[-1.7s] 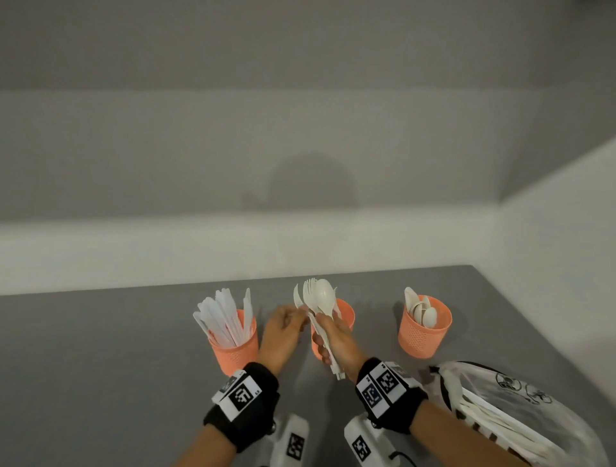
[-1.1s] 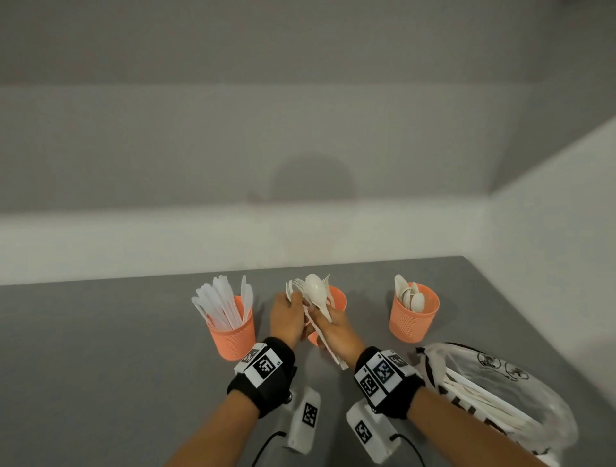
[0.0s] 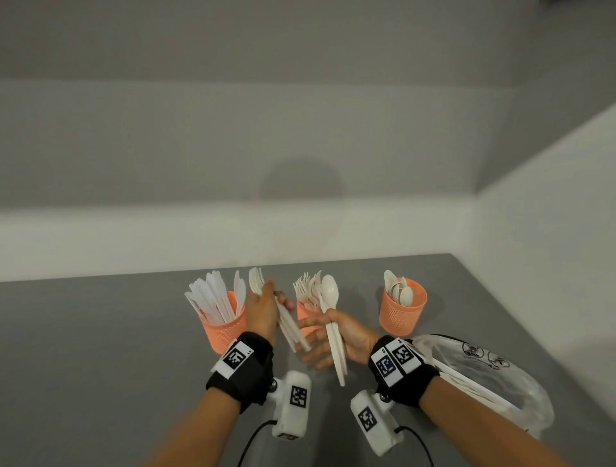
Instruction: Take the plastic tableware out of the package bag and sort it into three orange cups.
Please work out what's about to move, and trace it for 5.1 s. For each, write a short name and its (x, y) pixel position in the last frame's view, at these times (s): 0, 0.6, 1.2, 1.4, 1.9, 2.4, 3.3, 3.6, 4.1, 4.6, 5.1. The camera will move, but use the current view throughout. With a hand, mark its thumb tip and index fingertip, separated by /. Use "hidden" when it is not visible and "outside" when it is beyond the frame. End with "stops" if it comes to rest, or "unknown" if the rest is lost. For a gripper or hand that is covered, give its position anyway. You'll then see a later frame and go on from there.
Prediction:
white plastic bag with black lettering: (483, 381) (483, 381) (483, 381) (483, 381) (483, 381) (483, 381) (483, 381) (483, 381) (483, 381) (477, 403) (474, 415)
small bunch of white plastic cutlery: (332, 323) (337, 317) (357, 320) (382, 305) (392, 287) (433, 262) (404, 288) hidden hidden hidden hidden
few white plastic forks: (274, 306) (282, 315) (305, 309) (309, 306) (366, 287) (315, 249) (301, 285) hidden hidden hidden hidden
left hand: (272, 281)/(281, 290) (307, 290)/(307, 294) (307, 280)/(322, 290) (316, 277)/(319, 290) (386, 278)/(384, 289) (323, 226)/(323, 245) (337, 283)/(336, 282) (337, 280)/(326, 268) (383, 280)/(382, 263) (435, 380)/(429, 363) (413, 379)/(423, 358)
right hand: (313, 321)/(295, 329) (324, 318)/(310, 332) (342, 321)/(327, 326) (373, 309)/(359, 313) (383, 284)/(383, 270) (428, 259)/(423, 247) (413, 280)/(407, 273) (391, 273)/(396, 258) (428, 289)/(436, 300) (468, 409)/(462, 385) (432, 408)/(437, 384)

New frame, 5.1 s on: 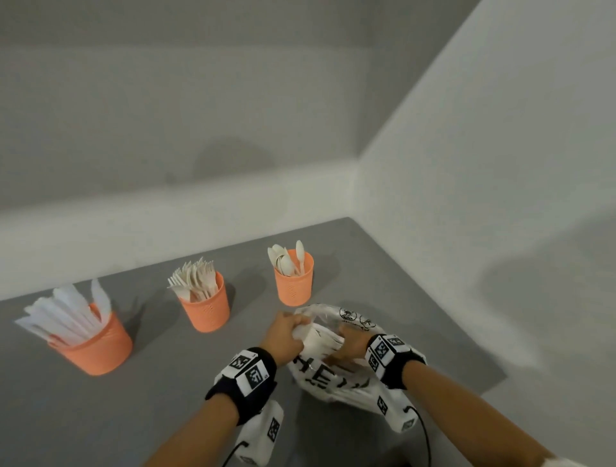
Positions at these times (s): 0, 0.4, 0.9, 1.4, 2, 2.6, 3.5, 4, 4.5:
white plastic bag with black lettering: (339, 364) (330, 363) (338, 367) (334, 369) (337, 362) (346, 355) (372, 328) stops
bunch of mixed white plastic cutlery: (322, 341) (316, 334) (317, 339) (312, 339) (316, 332) (331, 320) (262, 266) (178, 282) (140, 288)
left hand: (298, 344)/(309, 322) (291, 344)/(299, 319) (290, 340)/(296, 312) (285, 342)/(293, 315) (284, 327)/(288, 314) (303, 324)/(301, 307) (233, 288)/(269, 310) (164, 312)/(186, 305) (135, 313)/(156, 322)
right hand: (319, 365)/(329, 341) (300, 345)/(317, 330) (327, 369)/(326, 349) (318, 369)/(318, 341) (318, 360)/(315, 331) (332, 342)/(329, 324) (240, 269)/(240, 261) (144, 303)/(157, 289) (108, 305)/(113, 315)

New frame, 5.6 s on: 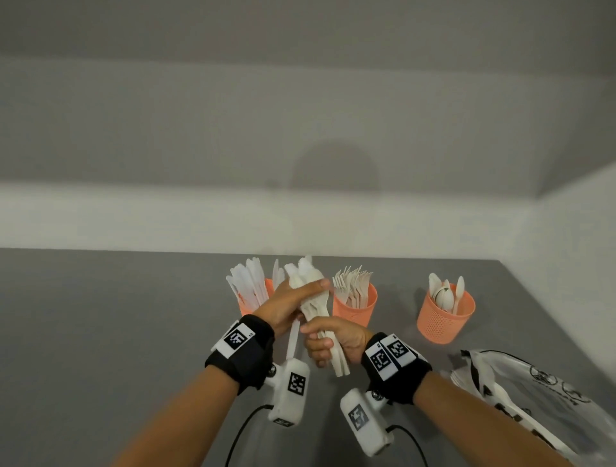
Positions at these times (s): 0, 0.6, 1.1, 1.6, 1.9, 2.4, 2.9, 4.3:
bunch of mixed white plastic cutlery: (318, 310) (321, 311) (322, 310) (326, 301) (341, 299) (353, 280) (349, 278) (347, 310)
few white plastic knives: (293, 323) (283, 310) (283, 280) (293, 284) (286, 282) (248, 248) (264, 274) hidden
left hand: (333, 283)/(327, 286) (296, 254)/(296, 268) (291, 271)/(294, 284) (299, 264)/(304, 271) (271, 253)/(279, 257) (250, 214)/(252, 242) (274, 266)/(273, 260) (345, 278)/(344, 279)
right hand: (297, 324)/(314, 332) (302, 312)/(303, 320) (303, 306)/(297, 313) (308, 299)/(304, 303) (324, 298)/(323, 304) (341, 292)/(342, 292) (337, 290)/(339, 283) (322, 306)/(332, 317)

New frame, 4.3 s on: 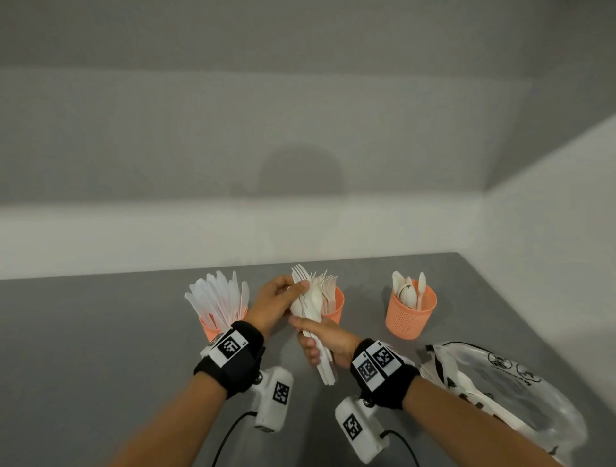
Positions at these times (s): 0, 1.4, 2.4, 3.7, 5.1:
bunch of mixed white plastic cutlery: (312, 318) (311, 308) (306, 316) (340, 320) (337, 314)
few white plastic forks: hidden hidden hidden (289, 301) (315, 311)
left hand: (307, 285)/(307, 287) (202, 247)/(192, 218) (294, 286)/(292, 286) (284, 288)/(292, 290) (347, 306)/(340, 298)
right hand: (287, 316)/(297, 327) (295, 292)/(290, 309) (288, 302)/(282, 310) (323, 310)/(327, 331) (327, 328)/(321, 328)

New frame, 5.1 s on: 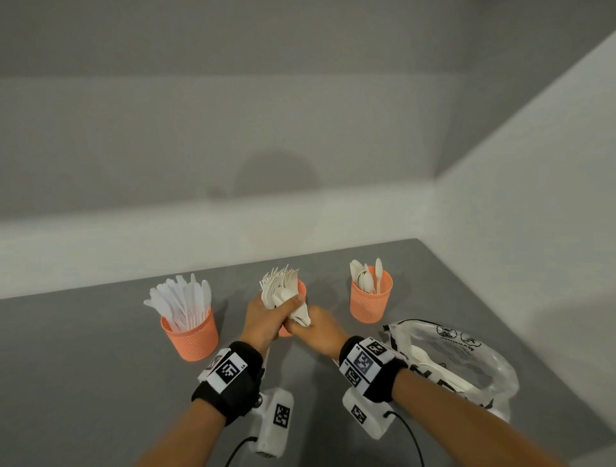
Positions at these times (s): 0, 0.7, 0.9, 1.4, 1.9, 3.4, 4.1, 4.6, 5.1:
white plastic bag with black lettering: (450, 366) (450, 366) (450, 366) (450, 366) (450, 366) (453, 386) (446, 396) (452, 401) (448, 395)
bunch of mixed white plastic cutlery: (293, 304) (404, 251) (402, 250) (388, 265) (377, 269) hidden hidden hidden hidden
few white plastic forks: (270, 303) (254, 256) (275, 253) (293, 277) (291, 288) hidden hidden hidden hidden
large bunch of mixed white plastic cutlery: hidden hidden hidden hidden hidden hidden (402, 369) (408, 362) (416, 363)
left hand: (301, 296)/(295, 289) (254, 226)/(262, 253) (273, 224)/(285, 253) (304, 272)/(293, 282) (296, 290)/(303, 270) (430, 356)/(423, 350) (392, 370)/(398, 344) (382, 363)/(385, 333) (390, 363)/(388, 338)
right hand: (285, 319)/(280, 319) (394, 227)/(399, 248) (391, 230)/(396, 249) (374, 256)/(377, 269) (370, 263)/(369, 254) (444, 395)/(439, 364) (411, 401)/(409, 379) (417, 389)/(417, 367) (428, 391)/(418, 356)

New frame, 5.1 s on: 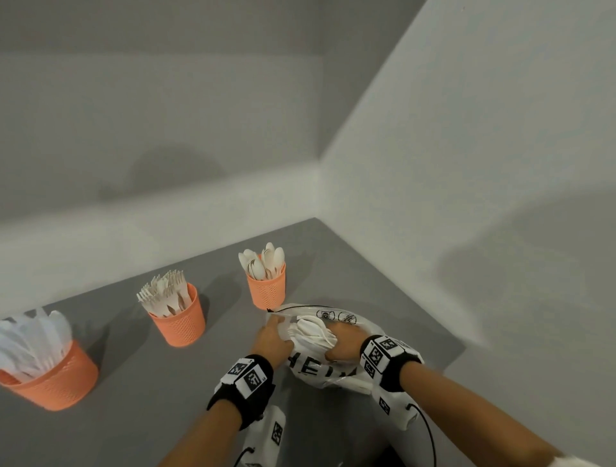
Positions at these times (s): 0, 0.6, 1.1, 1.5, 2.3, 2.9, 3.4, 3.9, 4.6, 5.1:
white plastic bag with black lettering: (332, 356) (330, 353) (338, 347) (323, 338) stops
large bunch of mixed white plastic cutlery: (313, 334) (311, 332) (324, 300) (336, 266) (152, 312) (124, 313) (109, 330) (106, 336) (132, 337) (145, 325)
few white plastic knives: hidden hidden hidden hidden hidden hidden hidden hidden (56, 340) (63, 329)
left hand: (287, 342)/(285, 319) (283, 337)/(281, 319) (304, 330)/(291, 310) (269, 305)/(276, 306) (157, 346)/(171, 341) (133, 350)/(139, 348) (146, 356)/(149, 365) (81, 319)/(68, 339) (83, 302)/(86, 316) (63, 297)/(76, 302)
right hand: (324, 356)/(315, 327) (320, 355)/(314, 331) (319, 319)/(318, 305) (321, 261)/(326, 262) (115, 314)/(131, 312) (89, 326)/(86, 337) (70, 356)/(60, 374) (71, 349)/(76, 343) (108, 361)/(103, 364) (119, 333)/(120, 346)

